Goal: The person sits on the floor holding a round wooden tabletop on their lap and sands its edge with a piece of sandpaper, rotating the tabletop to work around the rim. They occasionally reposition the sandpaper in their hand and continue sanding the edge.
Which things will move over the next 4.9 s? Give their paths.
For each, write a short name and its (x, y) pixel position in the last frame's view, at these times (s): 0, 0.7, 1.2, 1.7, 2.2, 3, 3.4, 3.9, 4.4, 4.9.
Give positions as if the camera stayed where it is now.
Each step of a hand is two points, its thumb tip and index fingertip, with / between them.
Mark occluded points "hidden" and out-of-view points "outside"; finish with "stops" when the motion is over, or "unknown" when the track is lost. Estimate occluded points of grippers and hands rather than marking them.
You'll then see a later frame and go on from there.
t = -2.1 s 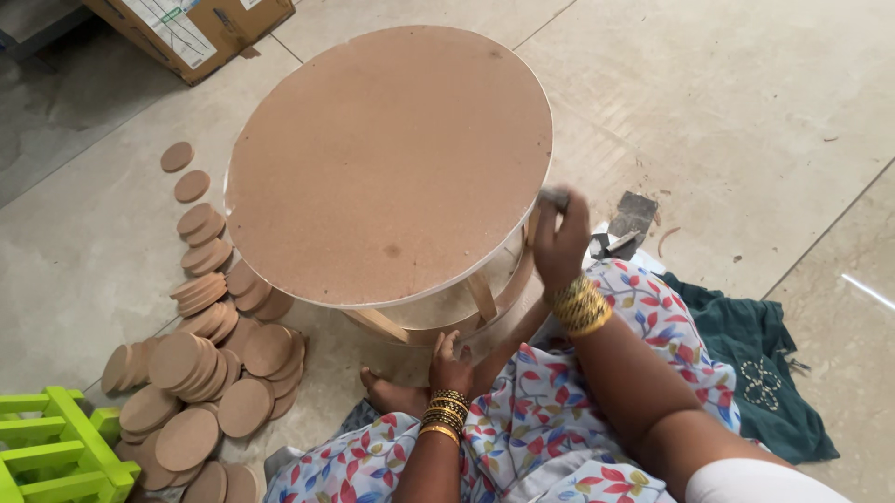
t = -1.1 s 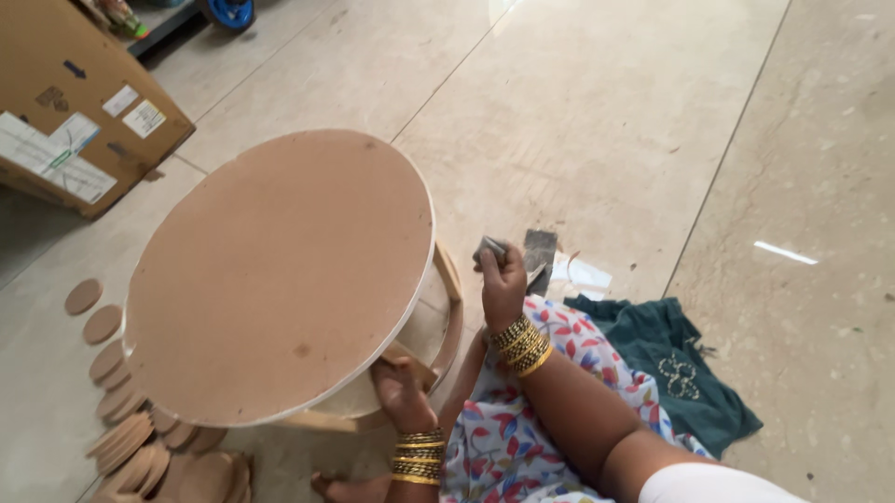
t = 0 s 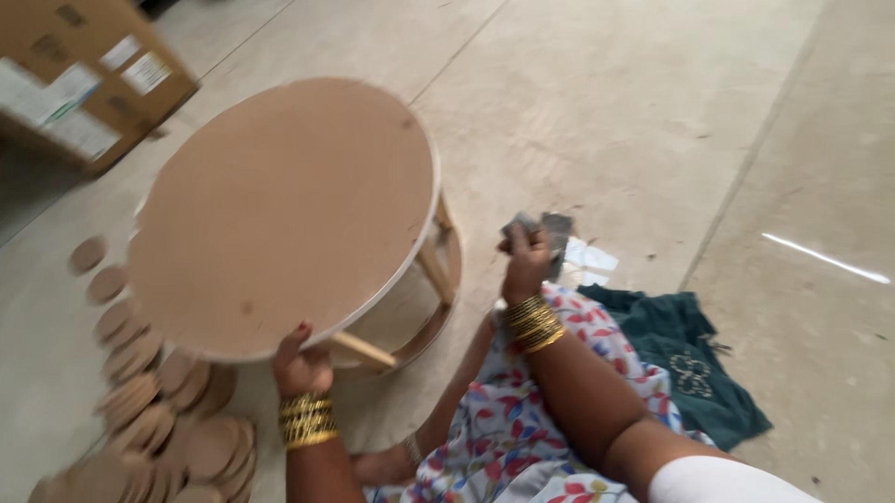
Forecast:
round wooden table: (284, 218) (322, 217) (323, 214) (324, 212) (328, 209) stops
folded grey sandpaper: (523, 226) (459, 270) (480, 215) (488, 191) (491, 188) (485, 221) (491, 164) (487, 217) (469, 256) (441, 294)
left hand: (303, 330)/(300, 327) (310, 341)/(307, 338) (314, 332)/(312, 329) (318, 327)/(316, 324) (321, 324)/(320, 321) stops
right hand: (516, 225)/(514, 222) (460, 267)/(460, 256) (474, 225)/(477, 213) (481, 198)/(483, 188) (483, 193)/(485, 186) (482, 221)/(482, 213) (486, 169)/(485, 162) (482, 222)/(482, 214) (465, 256)/(465, 249) (446, 296)/(448, 282)

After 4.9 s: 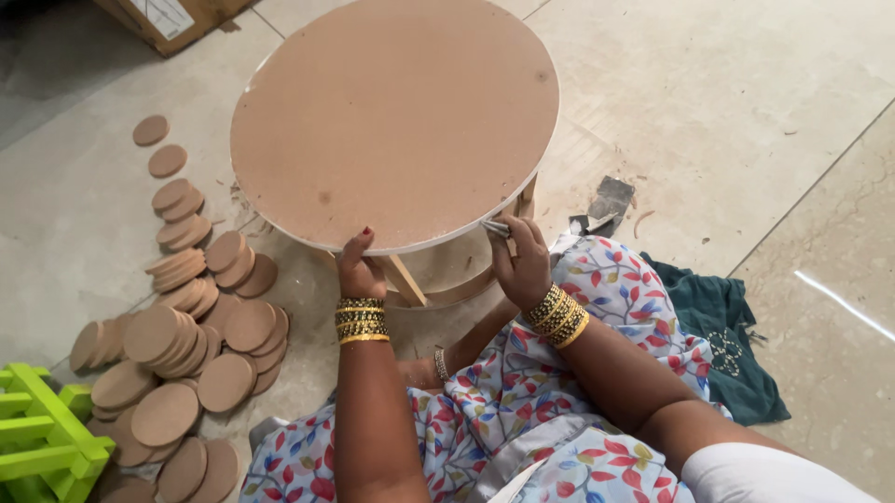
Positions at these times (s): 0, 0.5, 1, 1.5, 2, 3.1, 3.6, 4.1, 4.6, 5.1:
round wooden table: (394, 122) (391, 128) (389, 130) (389, 146) (396, 127) (403, 146) stops
folded grey sandpaper: (496, 228) (591, 190) (581, 194) (584, 192) (588, 191) (588, 136) (588, 117) (587, 134) (573, 183) (563, 201)
left hand: (365, 235)/(365, 231) (341, 260)/(327, 253) (505, 211)/(474, 197) (483, 238)/(485, 239) (456, 234)/(460, 235) (428, 270)/(436, 277) stops
right hand: (500, 231)/(506, 218) (591, 188)/(590, 184) (585, 192)/(582, 189) (588, 190)/(585, 187) (590, 190)/(590, 185) (579, 143)/(578, 136) (583, 122)/(579, 117) (580, 137)/(578, 134) (570, 180)/(569, 175) (562, 197)/(563, 189)

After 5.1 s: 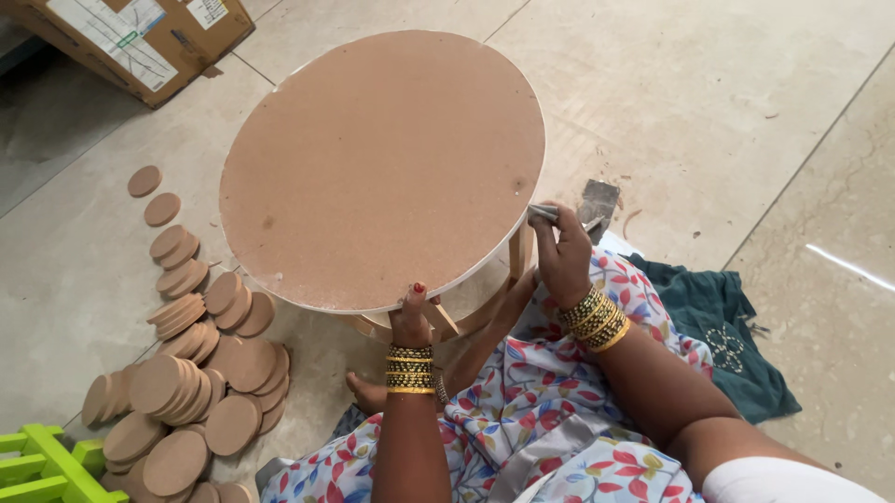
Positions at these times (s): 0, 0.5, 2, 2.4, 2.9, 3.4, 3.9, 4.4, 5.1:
folded grey sandpaper: (544, 212) (557, 173) (558, 177) (549, 207) (562, 133) (563, 124) (556, 168) (544, 198) (549, 194)
right hand: (542, 208)/(542, 200) (549, 177)/(548, 172) (551, 178)/(552, 173) (546, 202)/(548, 195) (556, 137)/(555, 133) (556, 128)/(555, 123) (551, 172)/(553, 165) (541, 204)/(545, 194) (544, 194)/(547, 187)

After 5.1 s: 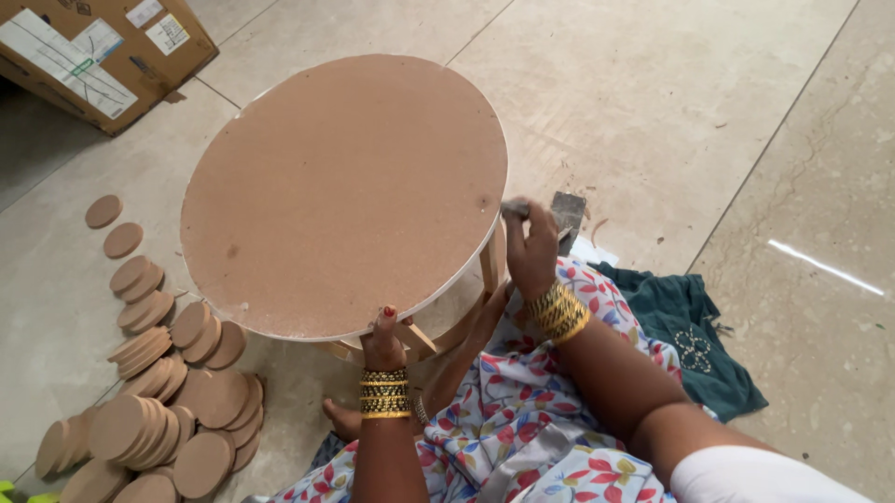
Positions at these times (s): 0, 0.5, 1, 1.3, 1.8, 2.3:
folded grey sandpaper: (516, 208) (521, 188) (523, 154) (516, 214) (526, 168) (525, 147)
right hand: (511, 209)/(514, 202) (515, 191)/(516, 183) (516, 156)/(516, 151) (511, 216)/(515, 206) (518, 175)/(518, 169) (519, 153)/(519, 146)

